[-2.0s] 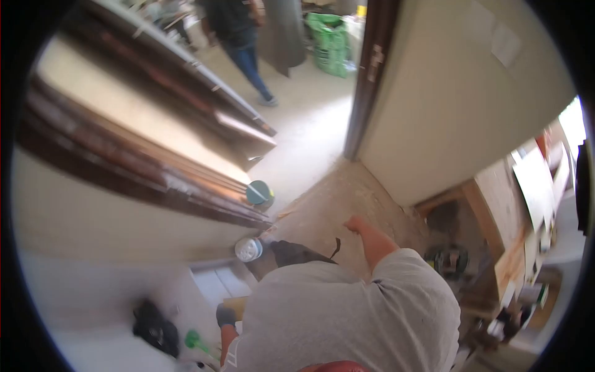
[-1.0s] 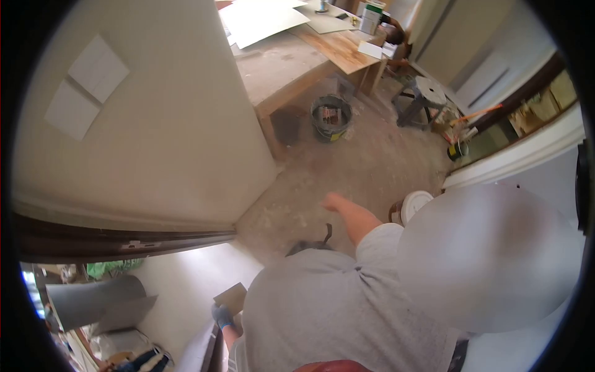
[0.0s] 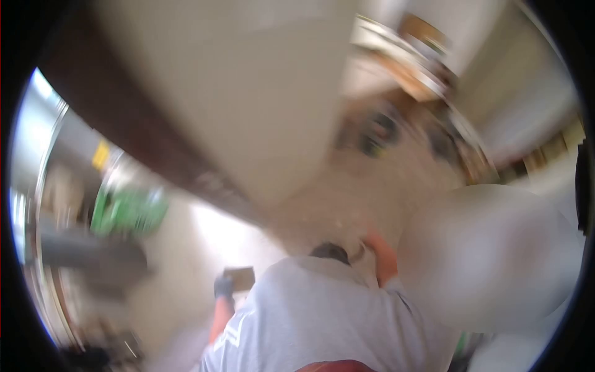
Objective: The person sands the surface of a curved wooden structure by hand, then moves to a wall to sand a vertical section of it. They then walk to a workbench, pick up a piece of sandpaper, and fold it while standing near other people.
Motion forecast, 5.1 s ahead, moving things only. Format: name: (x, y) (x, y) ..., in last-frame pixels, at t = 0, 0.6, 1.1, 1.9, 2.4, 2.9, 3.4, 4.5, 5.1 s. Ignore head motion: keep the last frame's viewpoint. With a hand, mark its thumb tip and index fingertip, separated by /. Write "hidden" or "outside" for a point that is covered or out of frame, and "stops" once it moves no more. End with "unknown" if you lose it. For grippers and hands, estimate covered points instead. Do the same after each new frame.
yellow and black sandpaper sheet: (240, 279) (184, 318) (175, 342) (123, 354) (132, 368) outside hidden hidden outside
left hand: (230, 279)/(229, 278) (180, 326)/(179, 325) (176, 351)/(177, 352) (126, 361)/(127, 361) (133, 371)/(135, 371) outside unknown
right hand: (356, 241)/(358, 239) (240, 227)/(247, 224) (163, 230)/(169, 225) (117, 286)/(121, 281) (95, 320)/(97, 318) (100, 330)/(100, 330) (88, 354)/(90, 352) unknown

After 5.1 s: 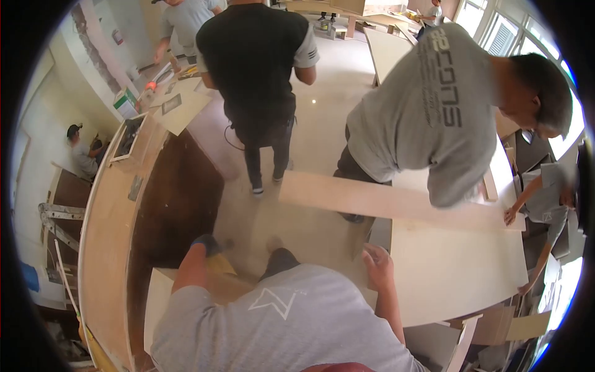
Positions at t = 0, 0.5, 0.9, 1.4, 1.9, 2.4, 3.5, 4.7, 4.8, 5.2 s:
yellow and black sandpaper sheet: (219, 263) (220, 159) (251, 99) (249, 82) (263, 61) (278, 45) (290, 20) (294, 11) (292, 9) outside
left hand: (222, 248)/(215, 249) (217, 152)/(223, 148) (244, 92)/(249, 93) (246, 75)/(245, 78) (261, 56)/(259, 58) (275, 41)/(274, 43) (288, 19)/(288, 20) (291, 11)/(287, 11) (290, 9)/(285, 10) outside
right hand: (364, 253)/(367, 245) (293, 149)/(298, 147) (287, 134)/(295, 136) (305, 64)/(310, 68) (331, 84)/(332, 88) (338, 53)/(339, 56) (317, 19)/(321, 20) (297, 12)/(297, 14) (294, 9)/(294, 10) outside/(292, 1)

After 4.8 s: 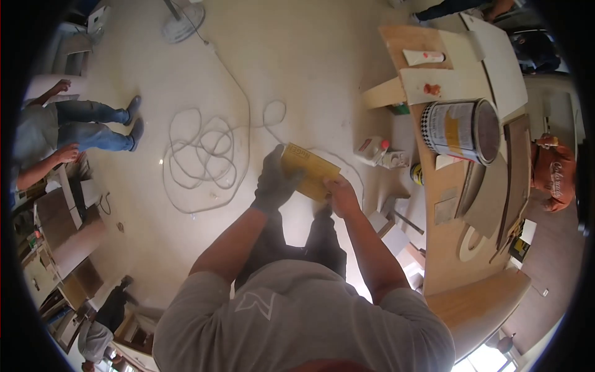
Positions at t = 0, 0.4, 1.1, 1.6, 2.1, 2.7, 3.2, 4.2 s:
yellow and black sandpaper sheet: (311, 172) (346, 167) (372, 207) (364, 215) (385, 233) (398, 253) (386, 272) (391, 267)
left hand: (295, 169)/(279, 146) (333, 180)/(332, 162) (354, 205)/(355, 180) (317, 251)/(344, 196) (357, 266)/(369, 245) (372, 306)/(393, 295) (387, 278)/(394, 246) (392, 254)/(399, 231)
right hand: (324, 178)/(321, 175) (348, 176)/(342, 170) (381, 215)/(375, 201) (385, 213)/(377, 202) (384, 218)/(388, 198) (404, 260)/(400, 240) (391, 269)/(387, 260) (401, 269)/(400, 263)

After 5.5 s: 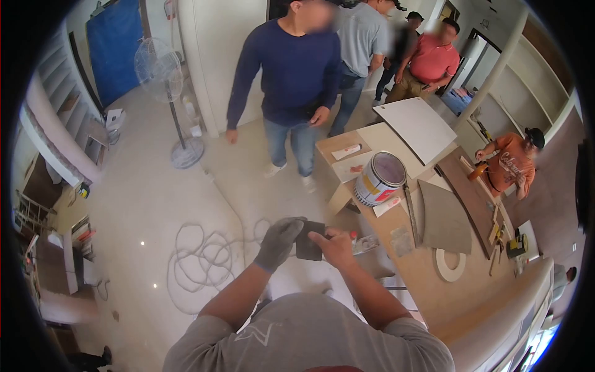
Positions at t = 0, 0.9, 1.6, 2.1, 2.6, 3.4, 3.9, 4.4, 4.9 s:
yellow and black sandpaper sheet: (311, 240) (314, 248) (315, 249) (314, 244) (311, 241) (311, 243) (310, 244) (274, 243) (193, 287)
left hand: (298, 224)/(303, 224) (304, 246)/(305, 247) (303, 253)/(304, 253) (302, 250)/(304, 252) (299, 247)/(300, 250) (301, 248)/(301, 251) (300, 247)/(302, 249) (265, 247)/(268, 249) (192, 285)/(189, 291)
right hand: (310, 235)/(322, 244) (316, 244)/(328, 253) (318, 244)/(330, 255) (319, 240)/(323, 244) (315, 238)/(326, 248) (323, 234)/(325, 241) (320, 235)/(323, 242) (333, 258)/(339, 261) (315, 289)/(309, 295)

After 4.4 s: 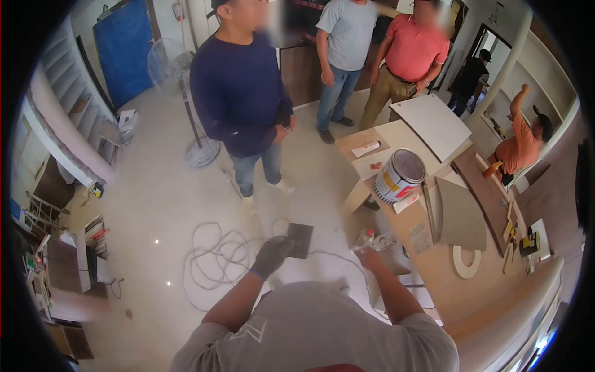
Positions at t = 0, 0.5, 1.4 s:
yellow and black sandpaper sheet: (298, 240) (212, 285) (231, 268)
left hand: (290, 244)/(291, 246) (212, 283)/(208, 289) (228, 269)/(226, 272)
right hand: (354, 255)/(359, 257) (336, 285)/(330, 292) (341, 288)/(335, 293)

